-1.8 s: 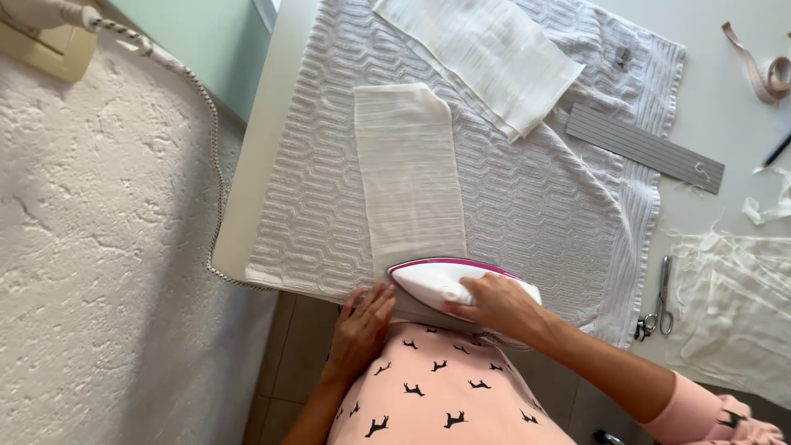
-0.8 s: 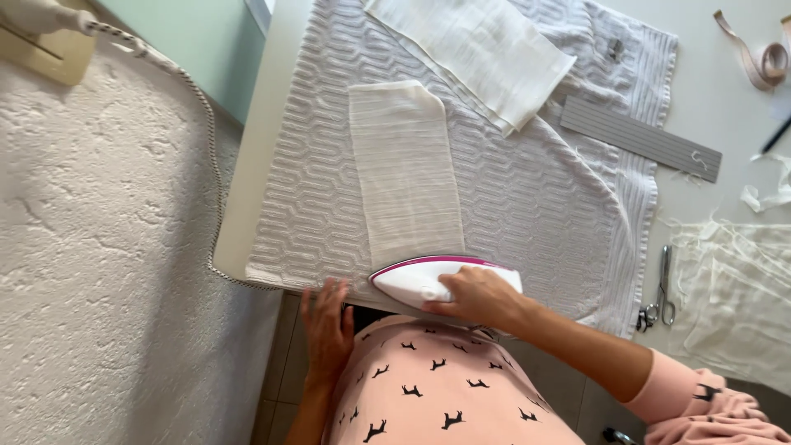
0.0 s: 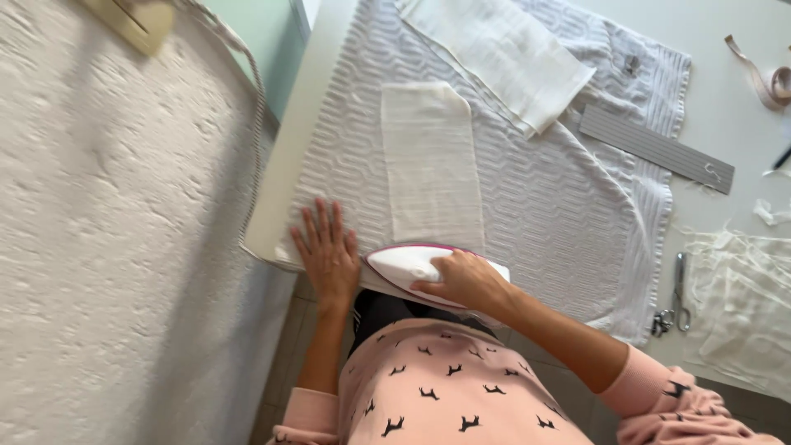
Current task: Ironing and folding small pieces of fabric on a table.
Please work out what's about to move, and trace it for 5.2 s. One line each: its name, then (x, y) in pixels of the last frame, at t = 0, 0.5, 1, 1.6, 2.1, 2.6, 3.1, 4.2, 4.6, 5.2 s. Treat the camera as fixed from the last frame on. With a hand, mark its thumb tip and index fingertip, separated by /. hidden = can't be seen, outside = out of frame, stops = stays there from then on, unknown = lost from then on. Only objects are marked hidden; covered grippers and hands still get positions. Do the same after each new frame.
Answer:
white and magenta iron: (430, 274) (428, 270) (463, 293) (556, 293) (570, 297) stops
cream fabric rectangle: (431, 171) (431, 171) (431, 171) (436, 171) (418, 183) (475, 106) (498, 51) stops
cream fabric rectangle: hidden hidden hidden hidden hidden hidden hidden (721, 264) (457, 158) (392, 190)
left hand: (352, 232)/(337, 203) (349, 232)/(341, 201) (418, 298)/(420, 262) (411, 228)/(414, 206) (440, 113)/(430, 93) (464, 7)/outside (487, 1)/outside outside (578, 5)/outside (462, 77)/(454, 80)
right hand: (415, 286)/(438, 274) (417, 281)/(438, 272) (448, 291)/(471, 302) (554, 276)/(565, 307) (477, 214)/(501, 191) (499, 164)/(503, 168) (681, 130)/(681, 117) outside (537, 257)/(534, 248) (413, 266)/(403, 276)

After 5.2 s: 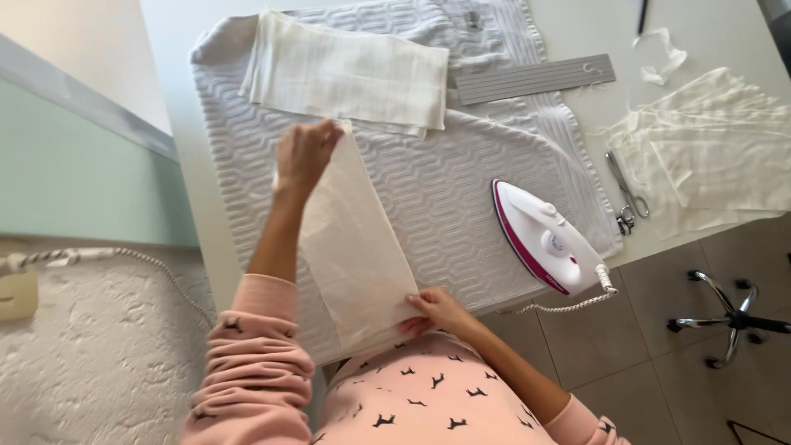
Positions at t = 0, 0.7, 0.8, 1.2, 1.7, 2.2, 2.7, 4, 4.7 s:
white and magenta iron: (545, 237) (545, 237) (545, 237) (545, 237) (543, 242) (558, 256) stops
cream fabric rectangle: (352, 241) (375, 248) (373, 216) (359, 207) (390, 250) (398, 259) stops
metal scissors: (624, 189) (624, 189) (624, 189) (624, 189) (624, 189) (648, 192) (640, 214) (396, 375) (598, 242)
left hand: (339, 128)/(334, 133) (342, 164)/(337, 156) (289, 153)/(288, 149) (251, 245)/(252, 253) (297, 314)/(295, 294) (298, 334)/(281, 306) (304, 336)/(298, 333) (308, 303)/(305, 298) (559, 109)/(571, 117)
right hand: (407, 299)/(405, 312) (457, 296)/(450, 296) (478, 263)/(479, 252) (478, 213)/(478, 210) (553, 238)/(539, 228) (648, 214)/(666, 212) (630, 182)/(619, 169) (394, 409)/(394, 384) (602, 263)/(604, 228)

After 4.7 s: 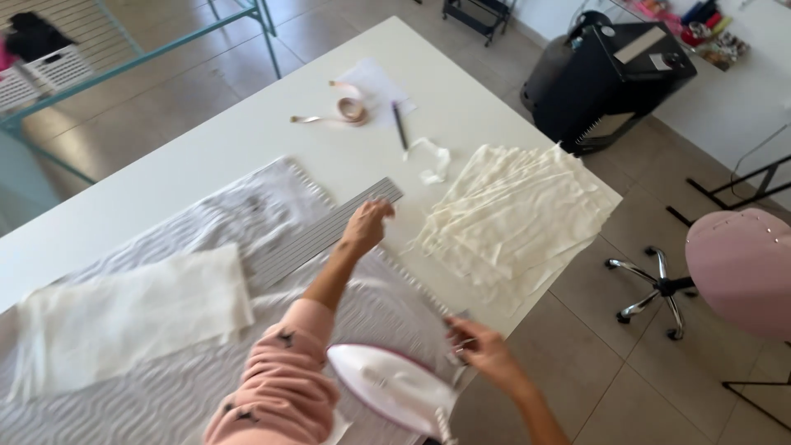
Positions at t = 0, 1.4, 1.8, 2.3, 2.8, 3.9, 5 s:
white and magenta iron: (393, 387) (369, 376) (301, 414) (322, 383) outside outside outside
metal scissors: (452, 329) (416, 301) stops
left hand: (378, 214)/(391, 216) (223, 378)/(197, 349) outside/(201, 444) outside outside outside outside/(194, 440)
right hand: (457, 354)/(446, 318) (382, 409)/(381, 378) (305, 427)/(330, 416) (318, 386)/(340, 389) outside outside outside

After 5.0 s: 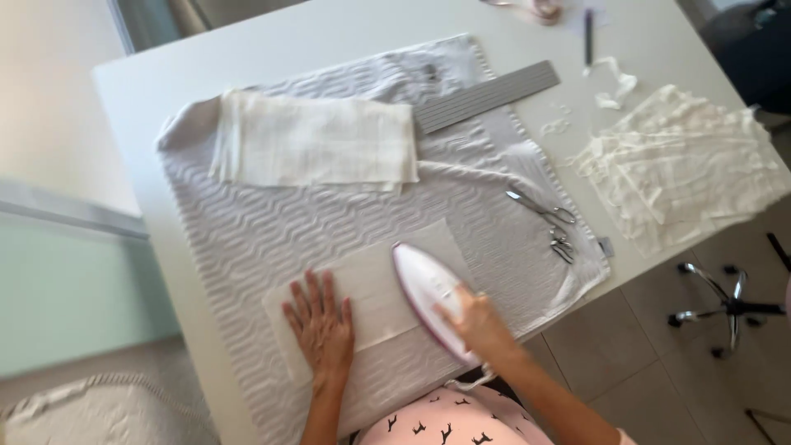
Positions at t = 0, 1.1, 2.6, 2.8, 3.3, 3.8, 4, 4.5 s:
white and magenta iron: (436, 300) (541, 246) (541, 246) (525, 240) (519, 330) (499, 337) (498, 332) (500, 326)
cream fabric rectangle: (371, 297) (395, 298) (384, 276) (384, 276) (384, 276) (384, 276) (384, 276) (388, 289)
left hand: (348, 297)/(326, 270) (460, 283)/(469, 275) (446, 286)/(470, 283) (443, 288)/(467, 285) (439, 289)/(464, 283) (438, 276)/(459, 270) (434, 236)/(458, 228) (438, 222)/(445, 226)
right hand: (434, 306)/(455, 313) (463, 296)/(475, 291) (507, 294)/(506, 279) (527, 254)/(551, 239) (518, 335)/(531, 339) (496, 345)/(512, 355) (497, 340)/(512, 352) (497, 332)/(513, 346)

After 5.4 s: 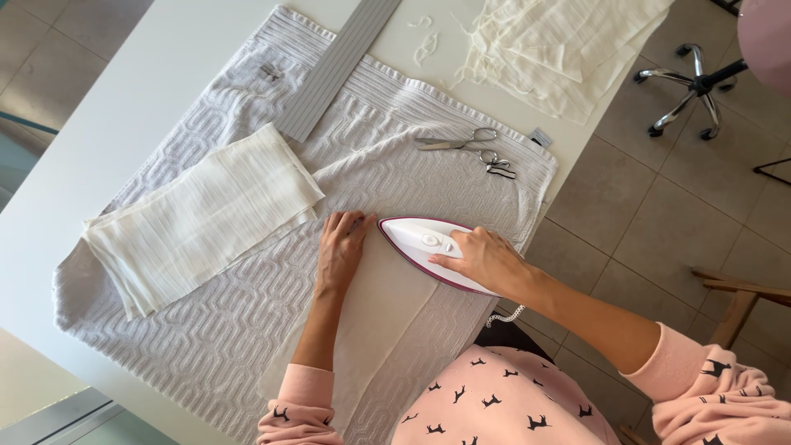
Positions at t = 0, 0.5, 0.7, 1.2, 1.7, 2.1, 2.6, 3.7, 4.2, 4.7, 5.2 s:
white and magenta iron: (439, 253) (420, 243) (416, 243) (410, 243) (453, 283) (447, 279) (408, 256) (443, 275) (417, 266) (480, 228) (490, 239)
cream fabric rectangle: (367, 315) (367, 315) (367, 315) (367, 315) (367, 315) (367, 315) (367, 315) (367, 315) (367, 315) (368, 325) (347, 345)
left hand: (368, 222)/(375, 217) (333, 228)/(339, 198) (332, 234)/(328, 203) (336, 241)/(329, 213) (348, 253)/(353, 214) (347, 255)/(343, 214) (340, 258)/(306, 221) (342, 258)/(341, 216) (336, 259)/(335, 222) (412, 265)/(402, 244) (383, 288)/(379, 278)
right hand: (433, 258)/(458, 255) (409, 242)/(434, 239) (403, 242)/(430, 237) (399, 242)/(427, 234) (444, 287)/(470, 281) (433, 283)/(460, 277) (398, 258)/(428, 250) (434, 280)/(461, 272) (405, 266)/(434, 257) (472, 222)/(498, 198) (435, 342)/(392, 283)

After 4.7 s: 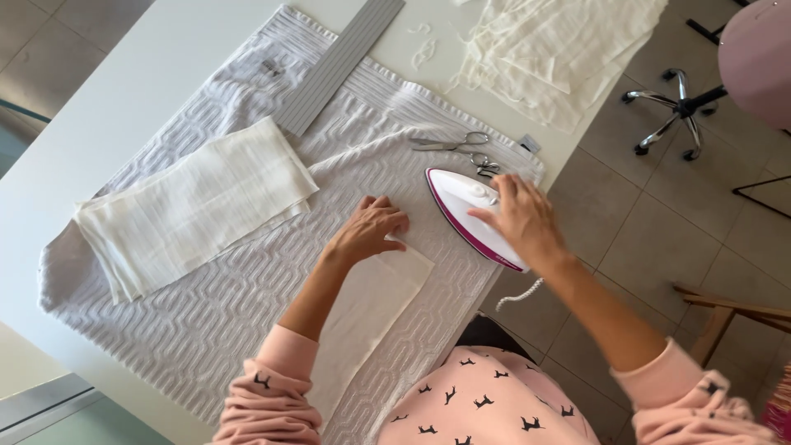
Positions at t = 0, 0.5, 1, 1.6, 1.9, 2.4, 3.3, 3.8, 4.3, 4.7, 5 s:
white and magenta iron: (477, 216) (488, 221) (488, 221) (488, 221) (488, 221) (488, 221) (488, 221) (497, 244) (496, 265) (489, 270) (485, 275)
cream fabric rectangle: (358, 315) (339, 328) (272, 295) (322, 285) (338, 278) stops
left hand: (407, 253)/(399, 232) (381, 266)/(377, 257) (190, 221)/(173, 221) (414, 323)/(394, 302) (414, 340)/(409, 324) (430, 339)/(429, 326) (443, 304)/(438, 311) (442, 303)/(436, 313) (440, 304)/(432, 310) (425, 329)/(421, 336) (418, 353)/(410, 355)
right hand: (469, 210)/(495, 190) (431, 315)/(389, 264) (352, 362)/(349, 360) (421, 304)/(419, 279) (449, 301)/(433, 305) (450, 295)/(448, 293) (469, 254)/(455, 250) (509, 253)/(530, 234) (505, 282)/(518, 255) (497, 288)/(507, 260) (495, 291)/(505, 264)

